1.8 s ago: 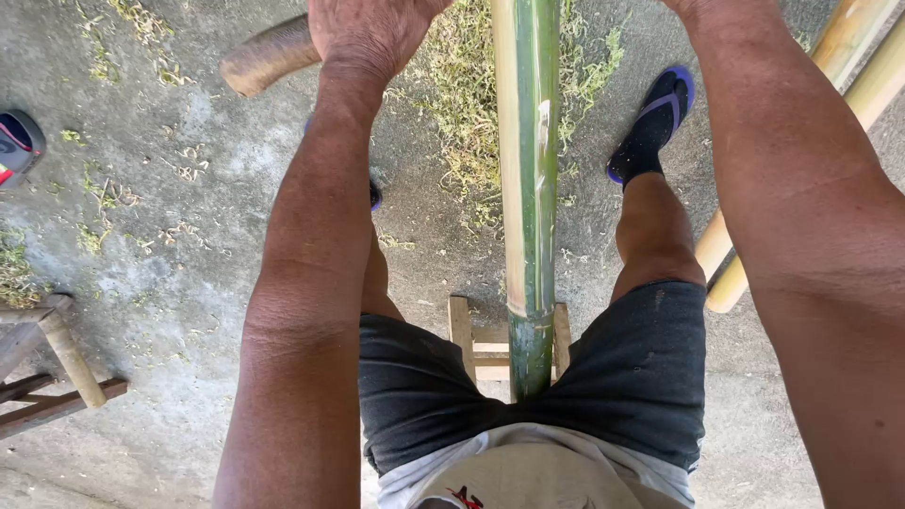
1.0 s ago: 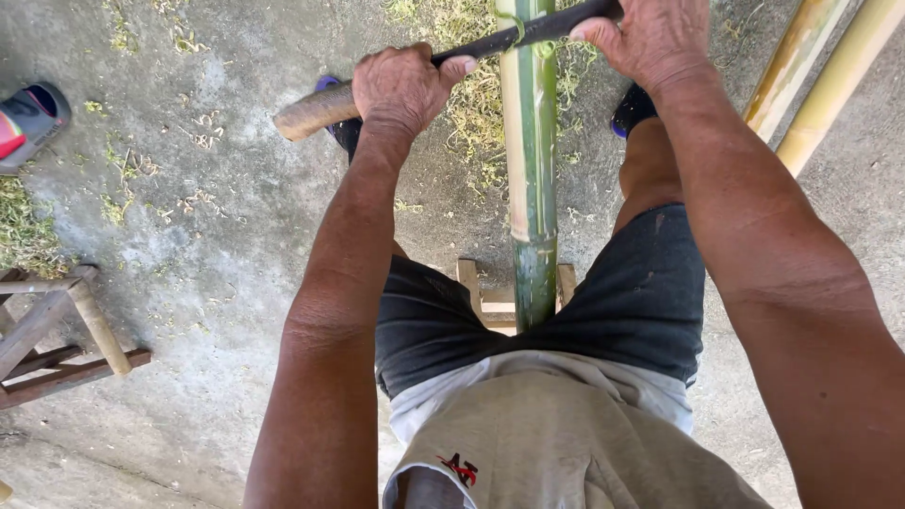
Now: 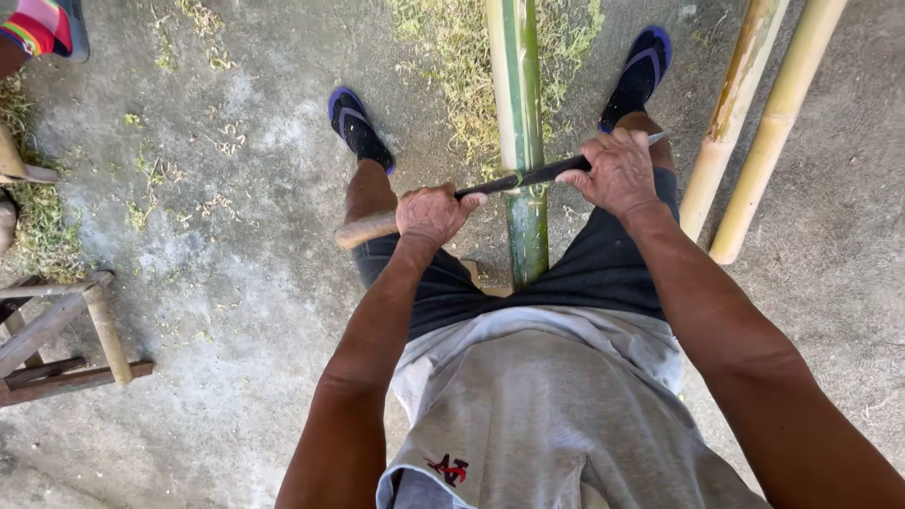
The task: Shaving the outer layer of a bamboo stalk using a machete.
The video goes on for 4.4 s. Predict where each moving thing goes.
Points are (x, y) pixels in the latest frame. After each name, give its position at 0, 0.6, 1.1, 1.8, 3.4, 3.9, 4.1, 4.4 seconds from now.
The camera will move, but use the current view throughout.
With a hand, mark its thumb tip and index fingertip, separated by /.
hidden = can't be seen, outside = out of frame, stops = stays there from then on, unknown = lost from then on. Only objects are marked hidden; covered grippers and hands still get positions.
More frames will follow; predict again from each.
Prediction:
machete with wooden handle: (506, 182) (497, 26) (493, 39) (489, 58) hidden outside outside (488, 2)
left hand: (486, 199)/(453, 207) (465, 45)/(424, 76) unknown
right hand: (558, 183)/(587, 163) (549, 15)/(584, 10) unknown

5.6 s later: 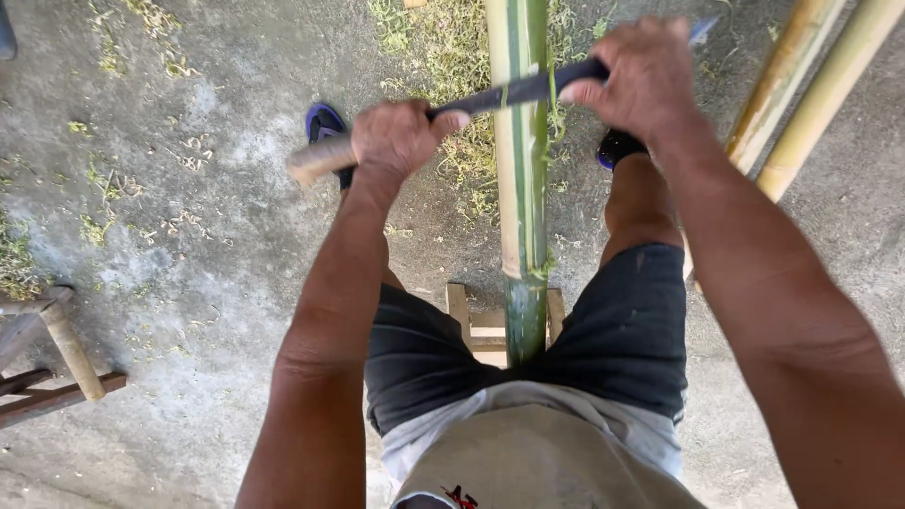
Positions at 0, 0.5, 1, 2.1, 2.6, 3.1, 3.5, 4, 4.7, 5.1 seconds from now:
machete with wooden handle: (502, 96) (497, 66) (491, 37) (502, 222) (259, 47) (490, 90) (495, 250) (499, 270) (497, 261) (498, 249)

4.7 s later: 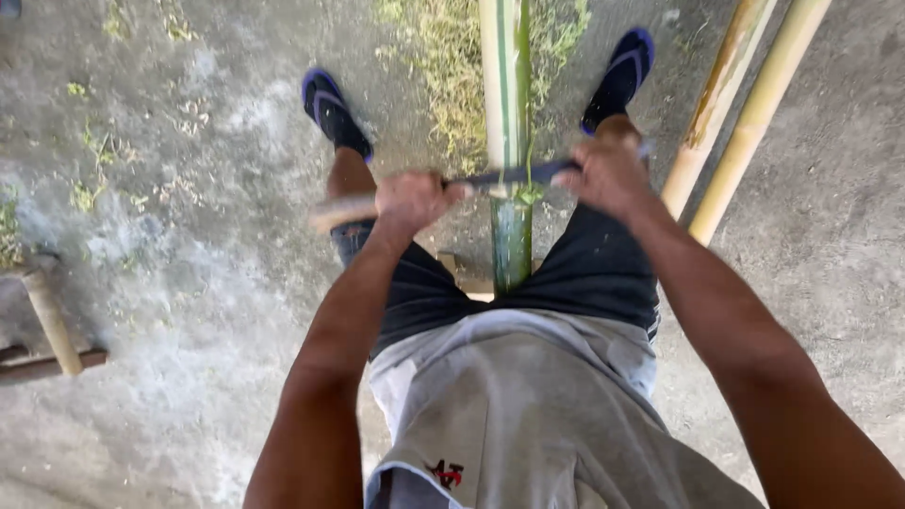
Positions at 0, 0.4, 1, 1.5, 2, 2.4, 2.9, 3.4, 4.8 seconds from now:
machete with wooden handle: (488, 178) (489, 165) (487, 170) (485, 203) (530, 192) (502, 179) (460, 216) (418, 219) outside
green, partly shaved bamboo stalk: (506, 85) (506, 85) (506, 85) (506, 85) (506, 85) (506, 85) (506, 85) (500, 54) (507, 54)
thin green bamboo shaving: hidden hidden hidden (493, 201) (509, 179) (494, 181) outside hidden hidden
left hand: (475, 196)/(436, 202) (469, 180)/(433, 183) (464, 190)/(429, 202) (466, 229)/(434, 230) (495, 261)/(472, 271) (469, 270)/(448, 282) (443, 289)/(430, 303) (417, 276)/(413, 293) outside
right hand: (553, 173)/(577, 159) (549, 173)/(573, 162) (547, 175)/(565, 168) (546, 189)/(566, 157) (523, 210)/(521, 201) (514, 194)/(506, 205) outside (505, 200)/(524, 166) outside

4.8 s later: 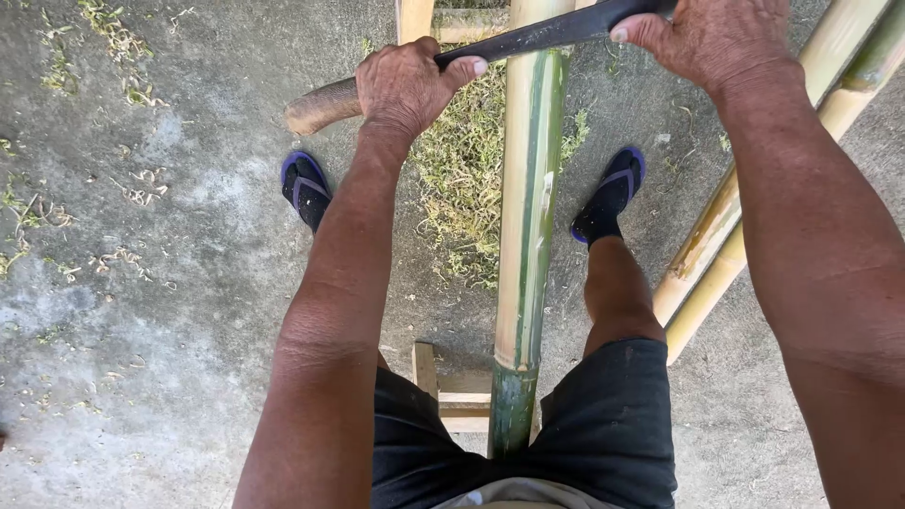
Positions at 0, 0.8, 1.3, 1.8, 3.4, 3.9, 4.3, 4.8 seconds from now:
machete with wooden handle: (523, 40) (527, 40) (525, 65) (514, 169) (512, 171) (515, 132) (496, 78) (508, 245)
left hand: (486, 67)/(435, 66) (490, 67)/(437, 70) (485, 95)/(432, 90) (474, 195)/(431, 195) (467, 189)/(419, 200) (465, 154)/(418, 170) (470, 107)/(431, 109) (459, 252)/(420, 258)

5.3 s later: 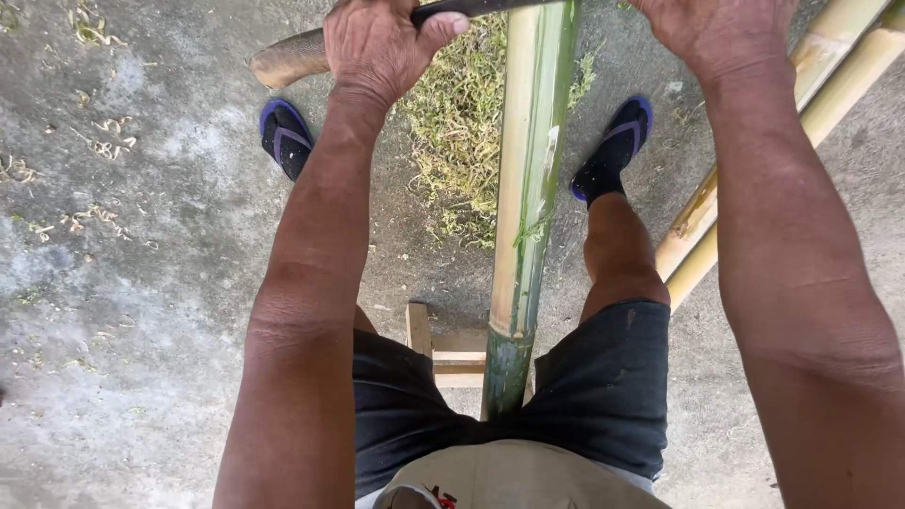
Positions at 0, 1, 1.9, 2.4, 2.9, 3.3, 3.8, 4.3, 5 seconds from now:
machete with wooden handle: (488, 3) (517, 2) (524, 0) (518, 169) (526, 10) (503, 252) (283, 50) (520, 75) (498, 276)
left hand: (464, 39)/(421, 21) (462, 50)/(418, 60) (484, 27)/(426, 33) (473, 184)/(422, 186) (477, 44)/(423, 48) (459, 261)/(416, 262) (478, 28)/(418, 35) (468, 108)/(414, 114) (465, 293)/(423, 278)

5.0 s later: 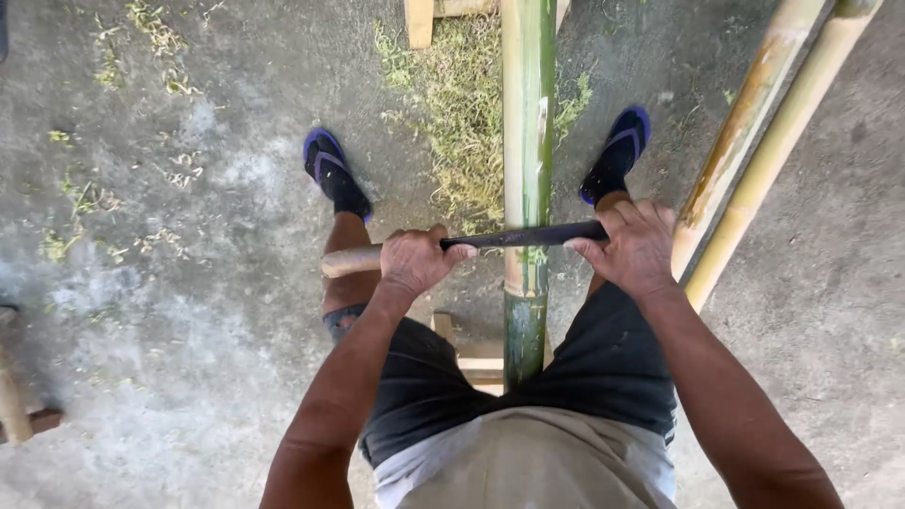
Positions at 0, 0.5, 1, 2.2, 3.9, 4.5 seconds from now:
machete with wooden handle: (502, 239) (500, 3) (504, 82) (494, 55) (498, 77) (504, 94)
left hand: (473, 255)/(437, 253) (468, 29)/(424, 45) (463, 103)/(425, 118) (474, 75)/(437, 75) (462, 105)/(427, 117) (467, 119)/(429, 135)

